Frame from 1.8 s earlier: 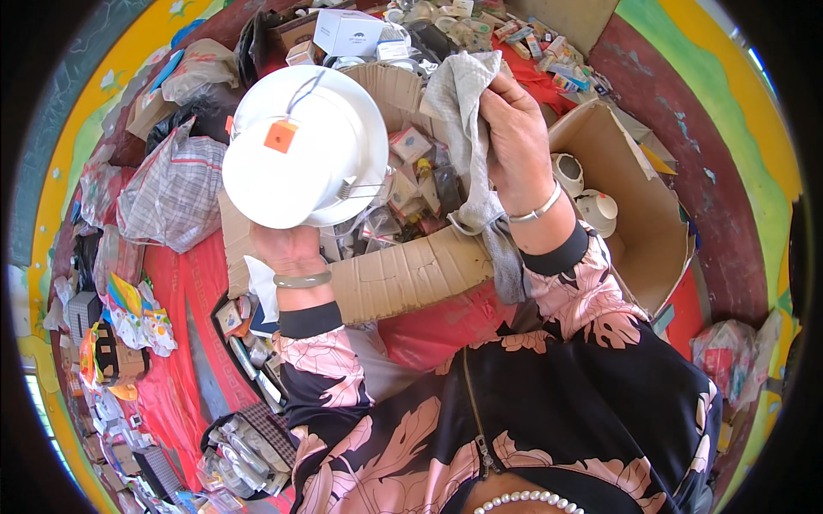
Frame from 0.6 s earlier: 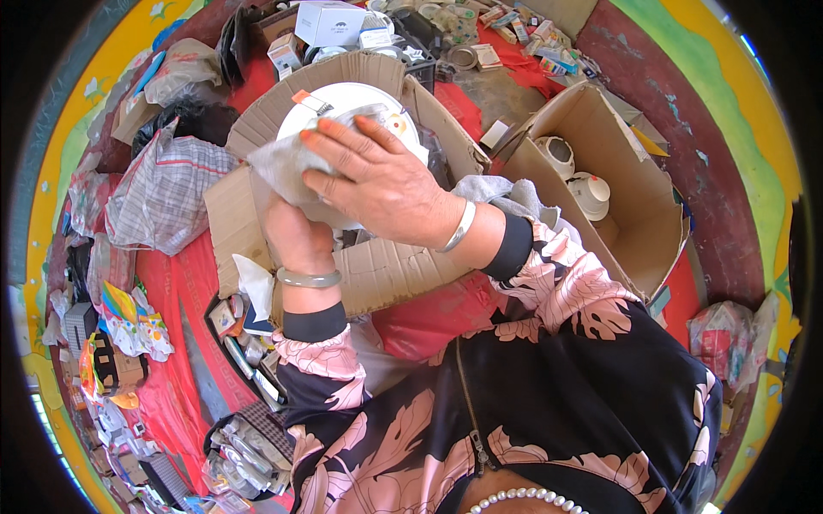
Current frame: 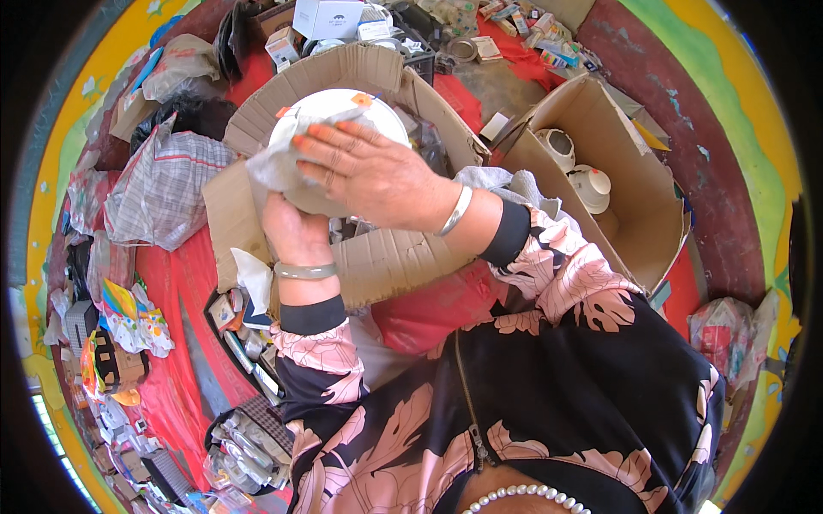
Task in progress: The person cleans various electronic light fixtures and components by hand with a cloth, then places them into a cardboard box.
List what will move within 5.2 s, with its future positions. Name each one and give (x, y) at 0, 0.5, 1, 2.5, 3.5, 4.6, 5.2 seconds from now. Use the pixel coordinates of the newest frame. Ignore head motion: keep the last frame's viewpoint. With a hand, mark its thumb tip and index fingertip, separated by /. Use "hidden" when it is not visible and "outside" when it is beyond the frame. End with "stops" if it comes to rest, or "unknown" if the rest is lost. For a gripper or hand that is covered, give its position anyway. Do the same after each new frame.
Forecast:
white round downlight fixture: (341, 128) (337, 132) (293, 139) (305, 138) (317, 125) (385, 190) (377, 107)
small thin dirty wipe: (285, 164) (310, 162) (364, 128) (365, 130) (396, 122) (431, 136) (444, 78)
left hand: (275, 171)/(290, 147) (276, 173)/(295, 151) (243, 179)/(255, 154) (249, 184)/(262, 155) (243, 174)/(261, 144) (314, 159)/(339, 160) (291, 160)/(306, 156)
right hand: (340, 191)/(314, 163) (328, 220)/(309, 193) (360, 192)/(340, 168) (380, 135)/(369, 133) (405, 113)/(399, 94) (423, 121)/(392, 95) (442, 74)/(441, 31)

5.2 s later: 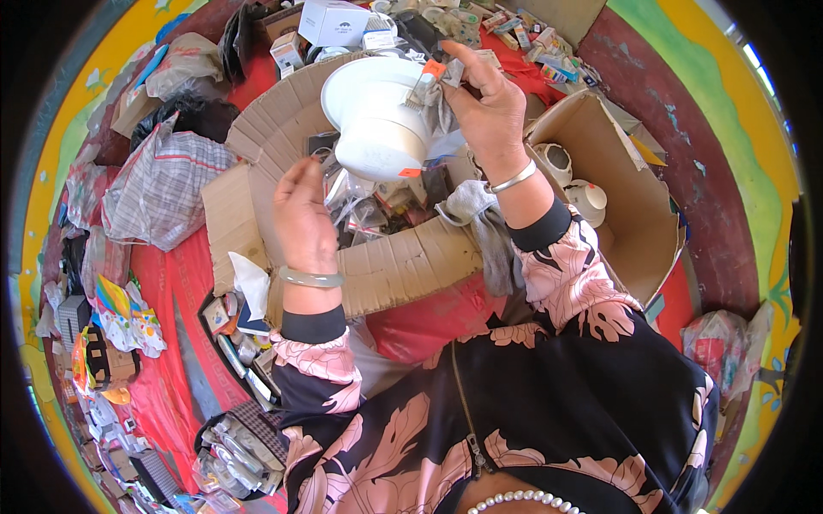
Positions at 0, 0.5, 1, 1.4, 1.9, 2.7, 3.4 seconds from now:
white round downlight fixture: (383, 118) (364, 147) (321, 134) (394, 155) (409, 139) (390, 161) (337, 137)
small thin dirty wipe: (450, 93) (413, 101) (369, 162) (428, 74) (344, 130) (375, 112) (378, 131)
left hand: (294, 166)/(309, 163) (298, 161)/(365, 153) (258, 183)/(283, 137) (341, 197)/(347, 148) (362, 182)/(353, 143) (351, 193)/(353, 150) (286, 181)/(293, 145)
right hand: (448, 89)/(449, 46) (409, 146)/(381, 121) (385, 214)/(347, 204) (460, 65)/(453, 44) (350, 190)/(313, 160) (392, 116)/(372, 74) (395, 143)/(382, 124)

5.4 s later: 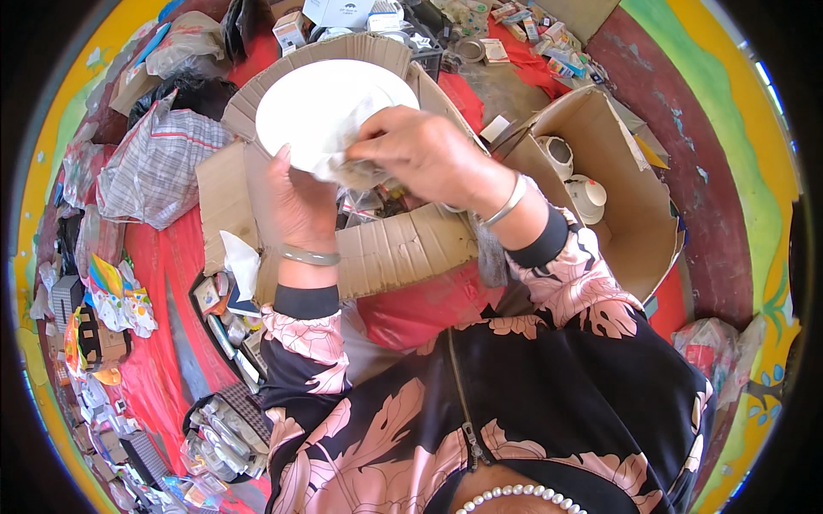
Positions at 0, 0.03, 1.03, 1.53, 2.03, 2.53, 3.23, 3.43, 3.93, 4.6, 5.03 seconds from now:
white round downlight fixture: (332, 116) (337, 113) (390, 152) (396, 146) (415, 164) (392, 140) (357, 131) (351, 139) (361, 138) (342, 142) (335, 142)
small thin dirty wipe: (350, 148) (337, 157) (382, 110) (351, 152) (341, 113) (416, 63) (403, 84) (371, 191) (469, 104) (721, 294) (682, 367)
left hand: (279, 146)/(300, 117) (282, 148)/(305, 119) (314, 144)/(357, 120) (364, 174)/(370, 132) (386, 192)/(380, 136) (348, 169)/(360, 133) (294, 164)/(310, 134) (278, 161)/(305, 129) (285, 158)/(307, 129) (281, 163)/(306, 141) (287, 160)/(306, 142)
right hand: (388, 162)/(356, 156) (382, 167)/(348, 162) (406, 129)/(388, 117) (387, 142)/(354, 131) (389, 125)/(361, 115) (439, 72)/(429, 59) (418, 119)/(413, 120) (399, 178)/(399, 178) (488, 111)/(478, 103) (723, 304)/(724, 296) (678, 374)/(678, 374)

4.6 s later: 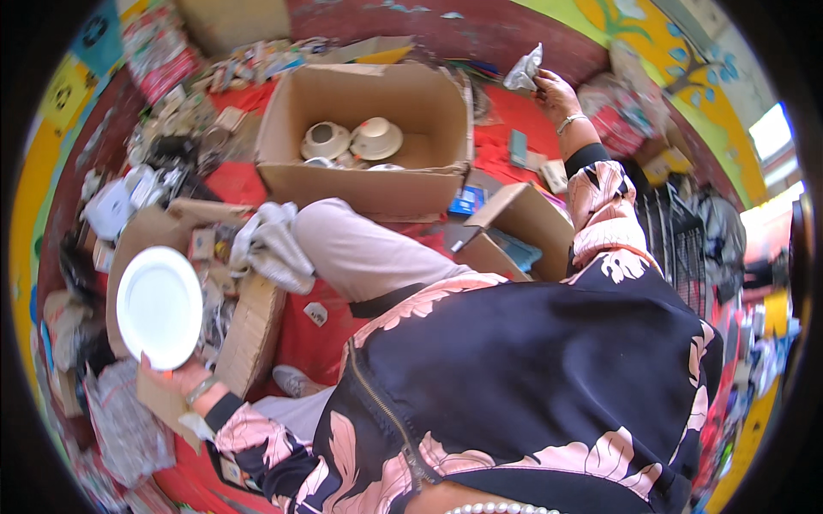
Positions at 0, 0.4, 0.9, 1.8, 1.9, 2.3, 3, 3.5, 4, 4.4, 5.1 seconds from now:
white round downlight fixture: (159, 308) (161, 311) (143, 325) (152, 299) (152, 298) (162, 301) (182, 293) (175, 274) (195, 274) (189, 287) (174, 282)
small thin dirty wipe: (523, 69) (576, 150) hidden hidden hidden hidden hidden hidden hidden hidden hidden
gray towel: (271, 244) (271, 244) (271, 244) (153, 300) (147, 307) (150, 265) (161, 245) (188, 292) (142, 340) (158, 253) (204, 226)
left hand: (143, 354)/(147, 327) (147, 349)/(151, 326) (143, 377)/(138, 336) (155, 350)/(154, 319) (155, 351)/(157, 318) (161, 341)/(160, 316) (167, 325)/(168, 302) (164, 327)/(168, 299) (179, 319)/(176, 301) (167, 329)/(167, 304) (157, 335)/(142, 321)
right hand: (533, 74)/(528, 68) (580, 158)/(579, 158) (441, 99)/(442, 75) (186, 329)/(156, 326) (182, 344)/(153, 339) (172, 282)/(147, 276) (168, 275)/(151, 275) (195, 307)/(182, 306) (157, 316)/(149, 311) (143, 247)/(153, 231) (179, 218)/(176, 220)

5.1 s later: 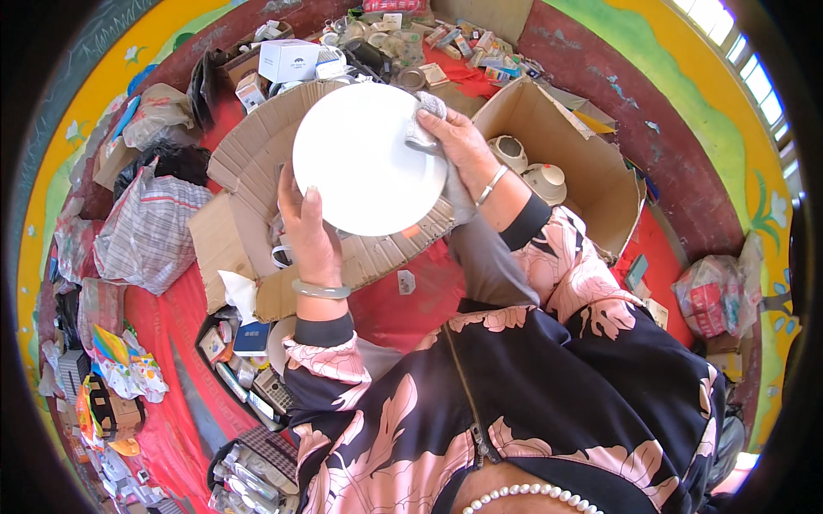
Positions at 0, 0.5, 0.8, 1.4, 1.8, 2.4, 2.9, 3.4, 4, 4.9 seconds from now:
white round downlight fixture: (370, 159) (377, 186) (374, 195) (343, 182) (339, 187) (352, 187) (310, 181) (318, 187) (317, 182) (289, 179)
gray towel: (435, 141) (412, 133) (362, 120) (433, 173) (375, 151) (407, 169) (467, 130) (356, 136) (375, 154) (525, 97)
left hand: (319, 187)/(300, 162) (326, 178)/(323, 174) (325, 187)/(323, 180) (295, 193)/(292, 180) (343, 196)/(336, 185) (311, 195)/(308, 183) (255, 201)/(263, 180) (270, 193)/(276, 175) (275, 194)/(274, 180) (237, 212)/(243, 191)
right hand: (419, 116)/(410, 114) (399, 127)/(409, 124) (359, 143)/(369, 120) (411, 107)/(418, 122) (344, 138)/(360, 133) (386, 117)/(393, 124) (489, 74)/(473, 83) (331, 212)/(292, 188) (376, 202)/(363, 184) (557, 57)/(525, 58)

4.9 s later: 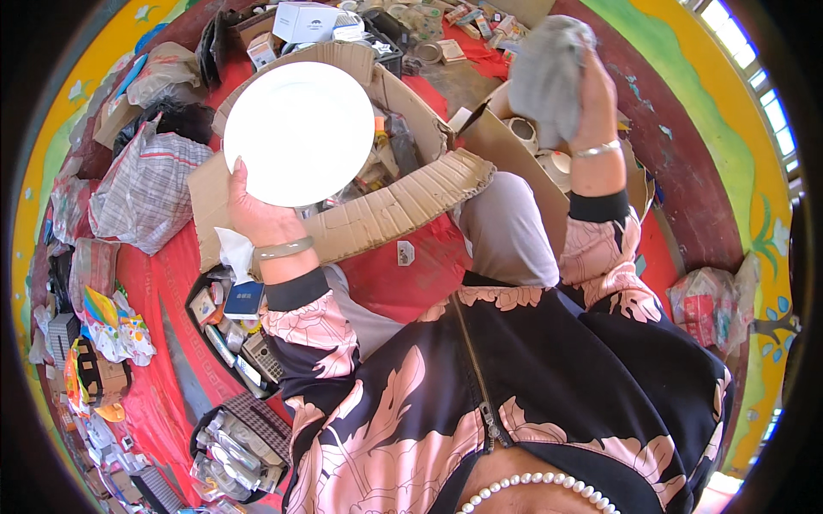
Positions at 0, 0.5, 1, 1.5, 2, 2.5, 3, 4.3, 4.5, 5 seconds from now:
white round downlight fixture: (298, 134) (318, 128) (332, 129) (316, 127) (329, 145) (364, 102) (313, 124) (320, 114) (321, 114) (323, 89)
gray towel: (550, 77) (396, 141) (430, 132) (364, 145) (379, 144) (439, 150) (406, 153) (412, 150) (413, 153) (416, 129)
left hand: (240, 164)/(249, 144) (258, 152)/(269, 132) (265, 148)/(275, 126) (270, 148)/(292, 128) (265, 142)/(289, 135) (249, 162)/(253, 140) (357, 254)/(374, 244) (353, 282)/(356, 304) (334, 276)/(340, 305) (176, 146)/(197, 120)
right hand: (586, 43)/(553, 39) (379, 122)/(382, 94) (438, 79)/(437, 77) (344, 213)/(321, 192) (391, 170)/(368, 152) (428, 78)/(417, 75) (370, 83)/(361, 85) (382, 73)/(372, 71) (382, 73)/(371, 71) (391, 70)/(373, 67)

